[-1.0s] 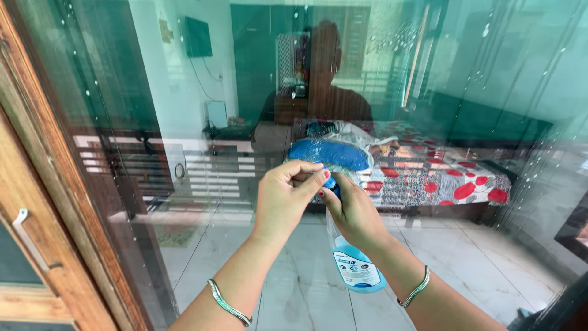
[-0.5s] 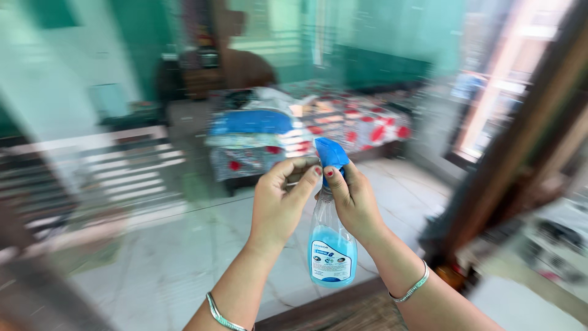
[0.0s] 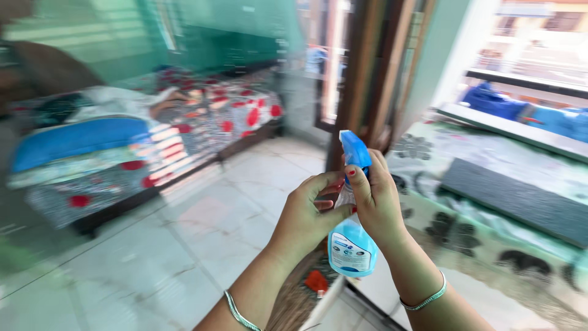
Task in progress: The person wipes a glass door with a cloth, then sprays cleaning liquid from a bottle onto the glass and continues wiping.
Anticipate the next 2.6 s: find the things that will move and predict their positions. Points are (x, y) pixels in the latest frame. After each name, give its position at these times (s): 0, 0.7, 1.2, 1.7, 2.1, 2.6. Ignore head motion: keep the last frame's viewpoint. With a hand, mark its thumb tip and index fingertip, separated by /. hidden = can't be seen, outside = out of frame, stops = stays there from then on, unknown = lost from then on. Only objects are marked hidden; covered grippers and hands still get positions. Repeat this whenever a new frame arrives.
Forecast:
spray bottle of blue cleaner: (352, 210) (489, 159) (509, 125) (525, 116) (512, 123) (506, 125)
left hand: (353, 210)/(346, 177) (497, 156)/(497, 141) (515, 115)/(519, 104) (515, 116)/(519, 107) (504, 127)/(506, 114) (485, 142)/(486, 130)
right hand: (350, 164)/(347, 158) (495, 142)/(492, 136) (497, 140)/(501, 128) (514, 125)/(523, 116) (502, 144)/(514, 133) (492, 141)/(505, 132)

